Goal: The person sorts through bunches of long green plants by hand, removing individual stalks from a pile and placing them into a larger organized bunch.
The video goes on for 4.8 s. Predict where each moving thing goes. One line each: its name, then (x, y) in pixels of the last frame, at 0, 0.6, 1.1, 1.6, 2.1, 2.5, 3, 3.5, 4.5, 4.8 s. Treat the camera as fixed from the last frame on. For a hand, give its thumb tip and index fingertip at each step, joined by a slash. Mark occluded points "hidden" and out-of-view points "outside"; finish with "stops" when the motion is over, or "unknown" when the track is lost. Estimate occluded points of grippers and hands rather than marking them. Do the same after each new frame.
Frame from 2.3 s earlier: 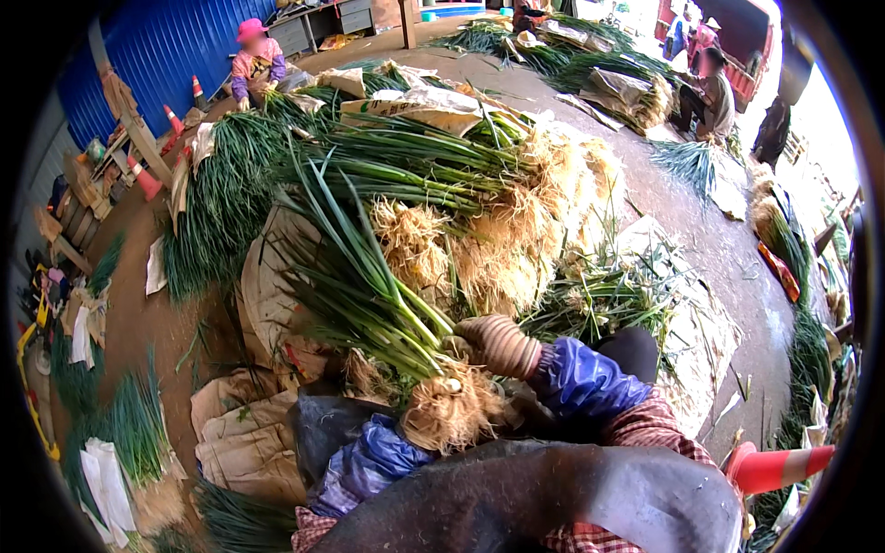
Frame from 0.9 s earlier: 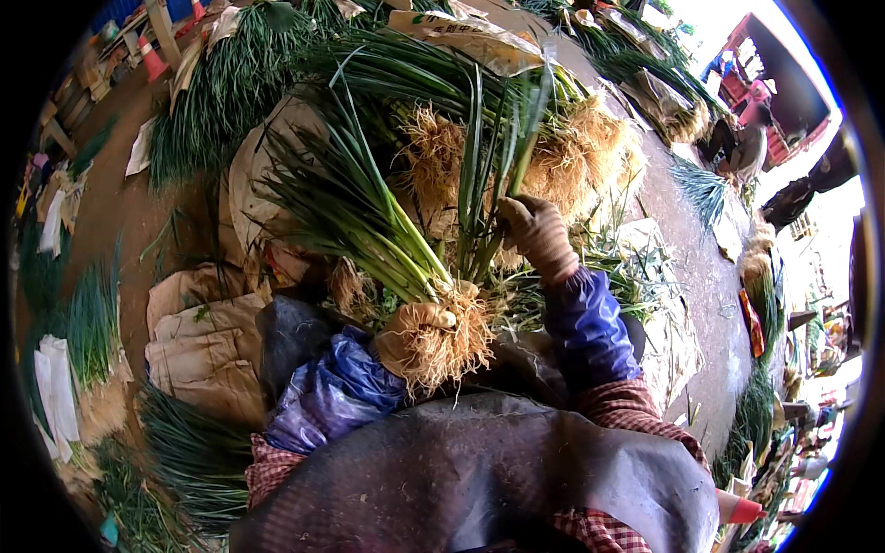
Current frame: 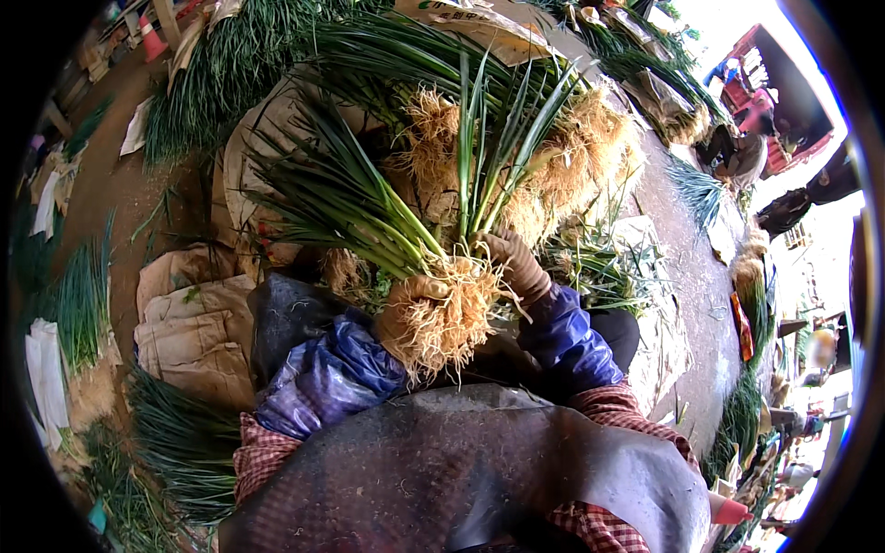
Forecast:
bunch of green onions: (391, 238) (384, 242) (391, 242) (374, 233) (381, 242) (380, 240) (373, 234) (381, 241) (361, 237) (366, 254)
left hand: (441, 287)/(471, 267) (435, 298)/(475, 279) (431, 297)/(468, 277) (409, 287)/(455, 262) (429, 287)/(462, 263) (437, 293)/(470, 272) (420, 281)/(462, 255) (436, 286)/(466, 265) (393, 280)/(430, 271) (419, 300)/(454, 273)
right hand: (480, 244)/(473, 238) (484, 211)/(476, 220) (479, 203)/(467, 216) (593, 191)/(565, 186) (494, 242)/(490, 243) (461, 229)/(453, 217) (532, 225)/(515, 233) (473, 229)/(465, 230) (572, 215)/(548, 214) (449, 230)/(441, 230)

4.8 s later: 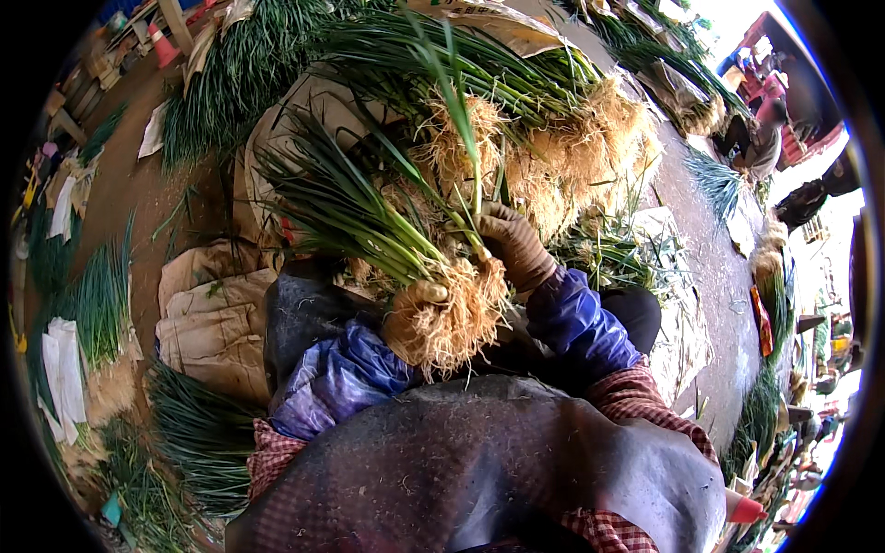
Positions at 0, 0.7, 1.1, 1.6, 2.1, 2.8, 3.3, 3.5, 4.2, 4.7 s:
bunch of green onions: (390, 243) (362, 229) (373, 235) (352, 243) (358, 223) (373, 221) (373, 219) (375, 227) (385, 239) (373, 234)
green onion stalks: hidden hidden hidden hidden (480, 75) (512, 105) (513, 137) (496, 155) (494, 154) (493, 177)
left hand: (443, 288)/(477, 261) (457, 268)/(482, 262) (469, 283)/(496, 278) (402, 293)/(432, 275) (390, 292)/(426, 259) (399, 290)/(431, 254) (406, 284)/(431, 243) (408, 289)/(442, 255) (438, 297)/(469, 268) (419, 279)/(456, 252)
right hand: (471, 220)/(463, 220) (495, 202)/(486, 186) (502, 236)/(500, 233) (435, 250)/(427, 243) (514, 168)/(511, 147) (532, 191)/(542, 188) (519, 230)/(537, 237) (474, 256)/(470, 259) (490, 181)/(504, 198) (481, 285)/(482, 279)

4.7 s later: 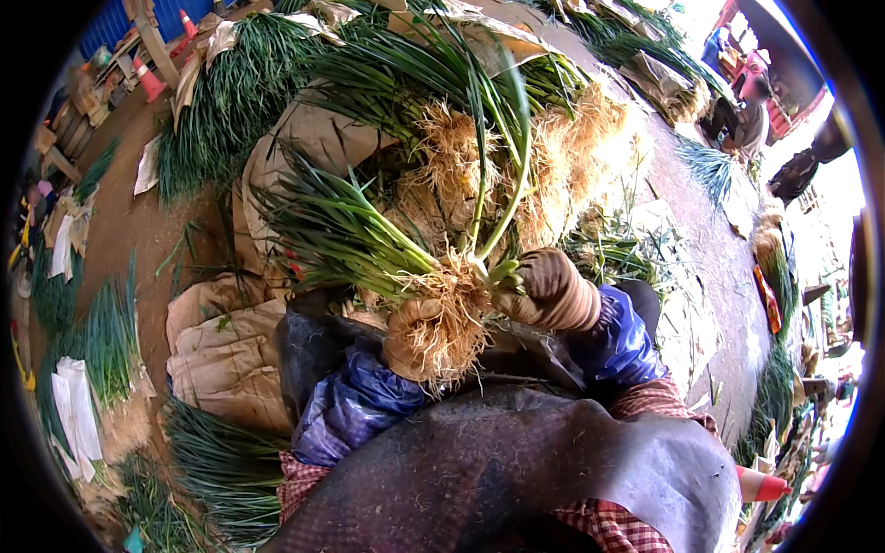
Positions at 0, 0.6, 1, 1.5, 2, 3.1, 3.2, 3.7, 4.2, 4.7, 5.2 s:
bunch of green onions: (384, 257) (379, 253) (400, 269) (370, 267) (367, 267) (402, 276) (402, 273) (373, 258) (391, 266) (380, 263) (374, 259)
left hand: (433, 298)/(466, 268) (427, 299)/(458, 272) (470, 317)/(488, 302) (411, 321)/(452, 289) (458, 308)/(485, 275) (459, 323)/(496, 312) (462, 324)/(497, 312) (412, 300)/(455, 279) (444, 310)/(477, 291) (430, 300)/(464, 289) (420, 304)/(452, 282)
right hand: (494, 300)/(494, 293) (506, 256)/(487, 250) (478, 257)/(483, 260) (472, 241)/(463, 249) (488, 208)/(487, 208) (488, 228)/(487, 218) (492, 229)/(493, 220) (552, 190)/(550, 191) (480, 223)/(474, 212) (502, 222)/(491, 211) (511, 328)/(495, 303)

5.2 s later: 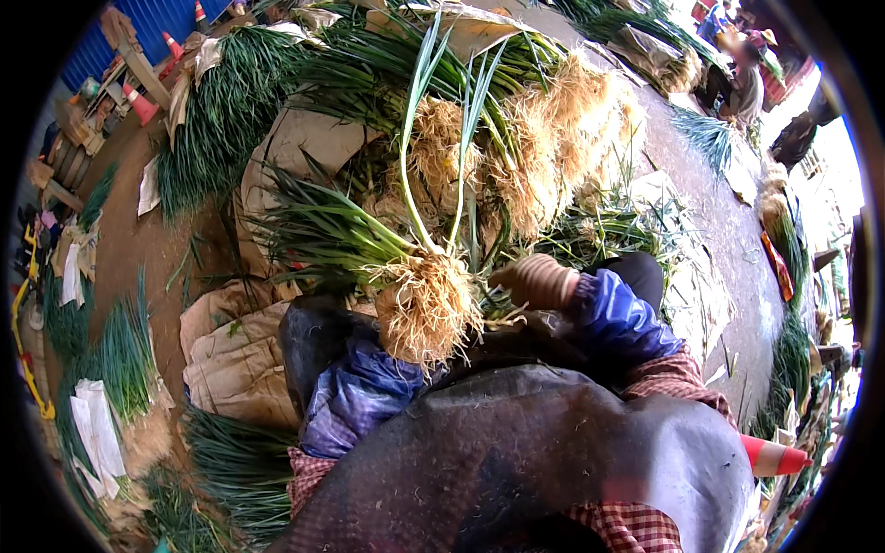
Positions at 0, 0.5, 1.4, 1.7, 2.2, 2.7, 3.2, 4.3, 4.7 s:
bunch of green onions: (359, 246) (377, 247) (364, 241) (368, 242) (361, 239) (366, 243) (373, 245) stops
left hand: (407, 285)/(438, 261) (423, 289)/(459, 268) (406, 272)/(439, 244) (413, 272)/(441, 244) (409, 268)/(435, 237) (414, 272)/(437, 248) (413, 281)/(440, 254) (414, 281)/(450, 258) (411, 271)/(439, 250)
right hand: (510, 306)/(492, 283) (468, 238)/(466, 241) (455, 238)/(462, 245) (446, 176)/(444, 190) (452, 241)/(448, 239) (444, 216)/(434, 219) (450, 237)/(466, 239) (464, 238)/(455, 232) (486, 222)/(478, 227)

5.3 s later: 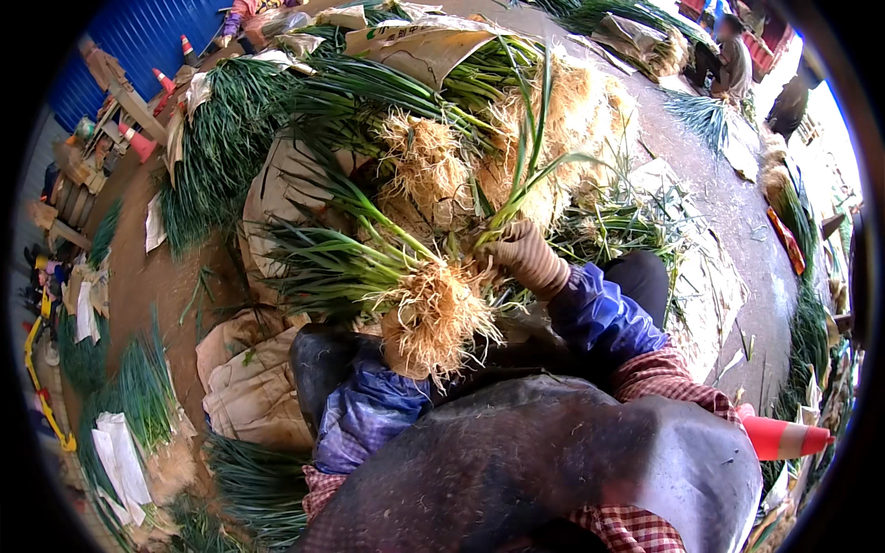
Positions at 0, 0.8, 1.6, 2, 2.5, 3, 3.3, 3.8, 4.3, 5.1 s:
bunch of green onions: (376, 274) (340, 277) (359, 282) (356, 285) (349, 287) (363, 288) (383, 285) (376, 290) (377, 285) (391, 292)
left hand: (417, 308)/(433, 272) (389, 312)/(410, 271) (401, 294)/(434, 266) (397, 306)/(433, 280) (387, 294)/(420, 268) (413, 303)/(424, 267) (438, 303)/(455, 272) (428, 311)/(443, 275) (428, 309)/(440, 267) (460, 328)/(474, 287)
right hand: (481, 246)/(471, 243) (502, 145)/(505, 129) (446, 204)/(439, 212) (463, 210)/(450, 200) (476, 217)/(463, 223) (536, 241)/(540, 226) (471, 170)/(459, 180) (497, 195)/(486, 197) (522, 301)/(530, 302) (490, 223)/(491, 232)

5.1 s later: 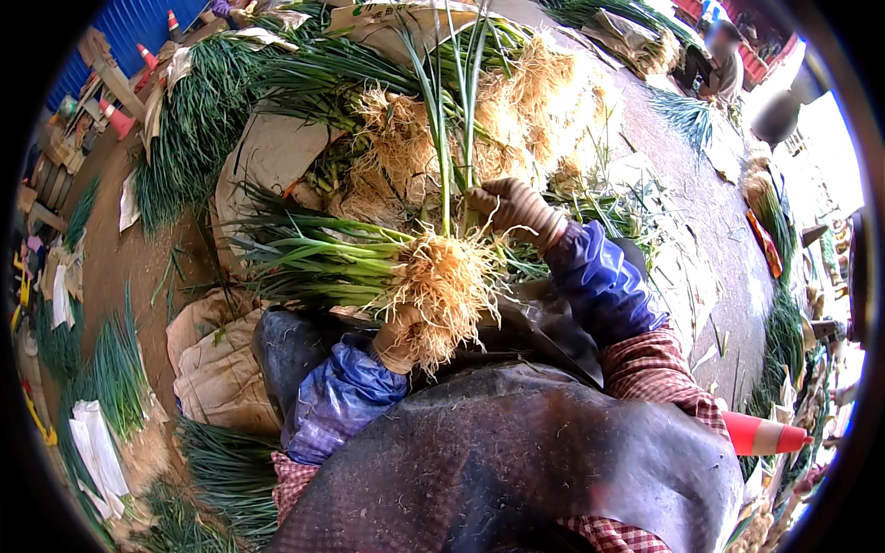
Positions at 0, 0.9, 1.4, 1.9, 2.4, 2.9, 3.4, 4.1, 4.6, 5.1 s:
bunch of green onions: (362, 265) (347, 262) (340, 263) (335, 268) (379, 267) (397, 270) (421, 252) (411, 248) (333, 186) (318, 218)
left hand: (432, 305)/(448, 263) (408, 289)/(432, 264) (390, 273)/(414, 251) (380, 278)/(395, 253) (456, 304)/(460, 262) (503, 291)/(513, 271) (388, 281)/(445, 278) (350, 213)/(410, 190) (334, 139)/(348, 127) (306, 189)/(316, 179)
right hand: (468, 200)/(468, 210) (460, 293)/(463, 312) (490, 266)/(466, 228) (422, 274)/(440, 272) (500, 257)/(488, 230) (482, 319)/(464, 287) (533, 279)/(517, 219) (528, 324)/(498, 259) (460, 276)/(461, 244) (655, 280)/(650, 238)

